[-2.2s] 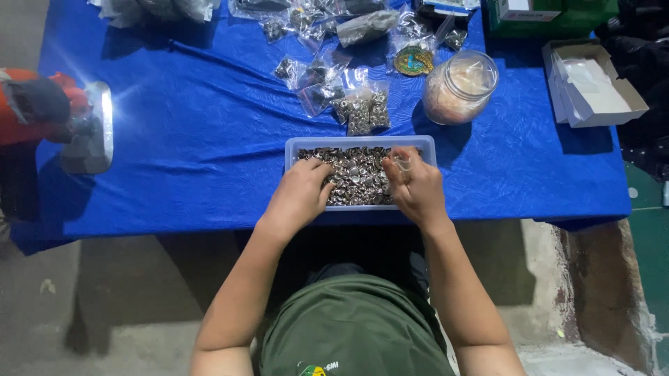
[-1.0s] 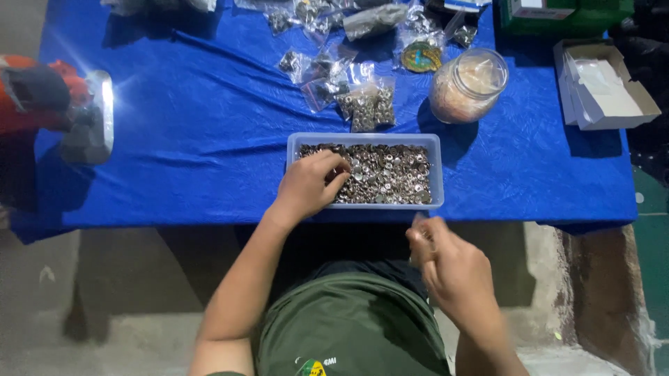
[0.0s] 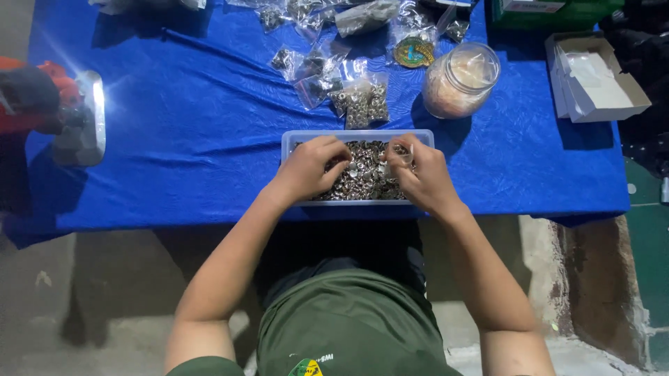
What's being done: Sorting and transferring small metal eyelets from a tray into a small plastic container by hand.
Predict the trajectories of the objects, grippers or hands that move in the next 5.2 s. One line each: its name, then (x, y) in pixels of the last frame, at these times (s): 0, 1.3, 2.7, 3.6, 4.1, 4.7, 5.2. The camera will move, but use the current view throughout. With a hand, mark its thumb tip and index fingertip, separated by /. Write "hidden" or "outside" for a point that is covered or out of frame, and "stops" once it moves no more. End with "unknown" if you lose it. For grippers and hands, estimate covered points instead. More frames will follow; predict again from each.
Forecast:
small clear plastic bag of eyelets: (402, 159) (436, 151) (385, 162) (379, 166) (391, 157) stops
left hand: (346, 164)/(348, 161) (393, 182)/(407, 166) (362, 163)/(364, 157) (369, 166)/(374, 162) (343, 157)/(352, 147) (358, 167)/(356, 161) (358, 166)/(363, 162)
right hand: (389, 150)/(387, 154) (433, 136)/(427, 147) (370, 166)/(388, 164) (370, 177)/(383, 169) (375, 158)/(390, 157) (373, 158)/(392, 160) (372, 159)/(394, 163)

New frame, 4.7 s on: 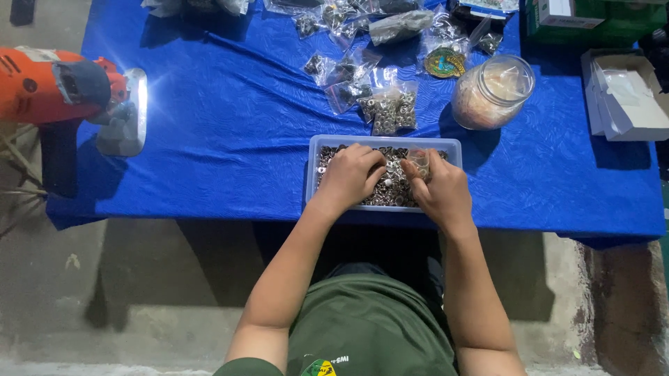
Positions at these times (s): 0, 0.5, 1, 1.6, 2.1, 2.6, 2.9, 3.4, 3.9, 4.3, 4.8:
small clear plastic bag of eyelets: (418, 162) (417, 162) (417, 163) (413, 166) (414, 172) (444, 164) (456, 163) (441, 168) (484, 190) (499, 184) (482, 195)
left hand: (383, 171)/(381, 166) (384, 170)/(389, 166) (382, 170)/(388, 155) (392, 166)/(395, 155) (413, 172)/(419, 159) (396, 156)/(414, 147) (421, 177)/(436, 166) (410, 165)/(419, 157) (335, 157)/(325, 132) (335, 169)/(316, 133) (327, 178)/(315, 139)
right hand: (400, 163)/(419, 166) (399, 163)/(420, 168) (402, 165)/(422, 170) (398, 168)/(419, 169) (404, 176)/(413, 166) (427, 154)/(433, 156) (442, 148)/(445, 154) (422, 157)/(430, 159) (469, 175)/(471, 185) (491, 161)/(487, 171) (458, 185)/(473, 191)

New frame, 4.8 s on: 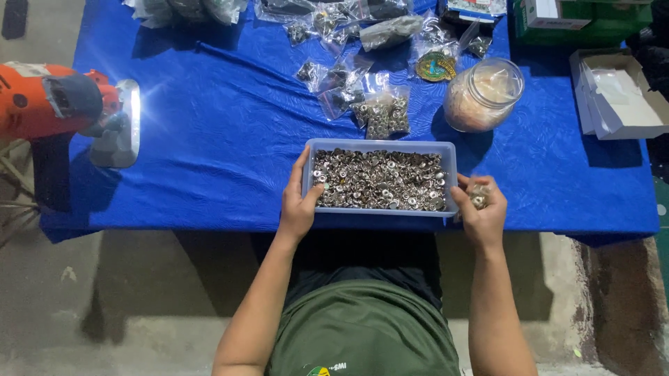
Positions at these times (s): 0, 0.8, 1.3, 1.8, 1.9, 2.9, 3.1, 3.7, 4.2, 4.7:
small clear plastic bag of eyelets: (477, 196) (460, 188) (482, 192) (500, 203) (503, 203) (470, 186) (468, 181) (446, 177) (429, 166) (418, 163)
left hand: (322, 184)/(308, 145) (309, 186)/(295, 144) (261, 191)/(242, 171) (213, 208)/(195, 194) (216, 200)/(208, 190) (315, 186)/(301, 145) (316, 182)/(303, 142) (210, 189)/(185, 176) (173, 211)/(139, 206) (148, 225)/(118, 225)
right hand: (452, 186)/(467, 192) (442, 184)/(449, 184) (470, 180)/(475, 185) (490, 189)/(489, 196) (491, 187)/(487, 196) (442, 183)/(454, 192) (443, 181)/(454, 189) (420, 166)/(433, 181) (403, 161)/(415, 172) (393, 158)/(407, 167)

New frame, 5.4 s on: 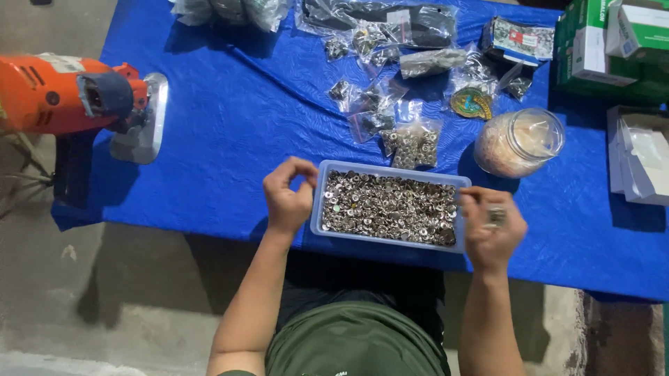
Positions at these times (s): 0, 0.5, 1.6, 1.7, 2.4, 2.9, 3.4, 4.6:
small clear plastic bag of eyelets: (494, 216) (488, 213) (446, 193) (448, 194) (432, 195) (419, 203) (416, 204) (422, 205)
left hand: (308, 183)/(318, 183) (332, 193)/(325, 159) (404, 205)/(415, 195) (402, 207)/(411, 195) (399, 199)/(403, 192) (401, 204)/(404, 192) (399, 204)/(401, 193) (429, 209)/(417, 206)
right hand: (466, 192)/(470, 208) (461, 201)/(474, 220) (427, 188)/(440, 186) (431, 188)/(440, 187) (413, 198)/(432, 183) (407, 203)/(413, 197) (407, 210)/(408, 201) (409, 214)/(417, 198)

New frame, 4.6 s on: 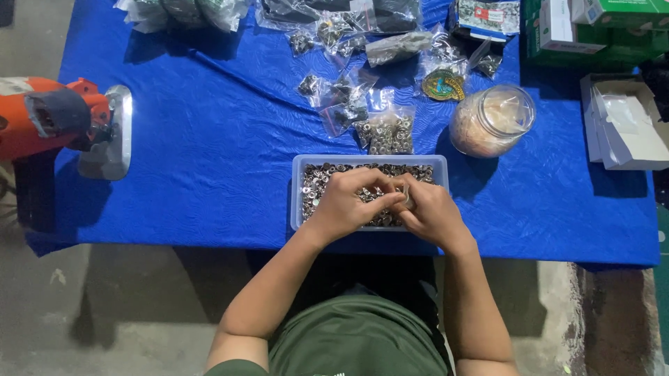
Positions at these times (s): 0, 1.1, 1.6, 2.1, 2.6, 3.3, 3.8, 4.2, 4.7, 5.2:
small clear plastic bag of eyelets: (401, 194) (406, 186) (408, 186) (404, 193) (402, 192) (396, 192) (398, 195) (412, 185) stops
left hand: (403, 198)/(392, 196) (380, 202)/(385, 193) (381, 200)/(380, 191) (374, 198)/(371, 193) (360, 189)/(361, 186) (375, 184)/(374, 180) (390, 191)/(392, 193) (382, 197)/(386, 180) (382, 192)/(385, 185) (382, 371)/(376, 353)
right hand: (390, 204)/(396, 187) (391, 186)/(402, 181) (390, 187)/(402, 182) (388, 192)/(397, 188) (385, 191)/(395, 188) (380, 196)/(393, 187) (382, 198)/(394, 187) (399, 181)/(406, 180) (391, 183)/(402, 179) (390, 189)/(398, 188)

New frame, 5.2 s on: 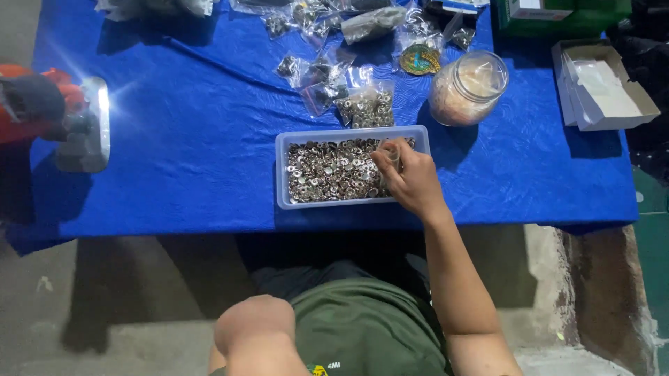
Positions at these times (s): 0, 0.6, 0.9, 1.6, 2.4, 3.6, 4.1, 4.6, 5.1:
small clear plastic bag of eyelets: (391, 157) (399, 156) (394, 156) (383, 159) (394, 155) (384, 160) stops
left hand: (371, 325)/(365, 312) (382, 279)/(381, 274) (362, 152)/(361, 152) (360, 165)/(357, 160) (366, 178)/(372, 164) (365, 160)/(366, 155) (364, 166)/(367, 157) (366, 170)/(368, 160) (369, 170)/(369, 160)
right hand: (372, 159)/(380, 159) (379, 150)/(387, 155) (372, 158)/(388, 153) (368, 162)/(379, 154) (382, 149)/(389, 149) (371, 160)/(379, 158) (369, 168)/(369, 161) stops

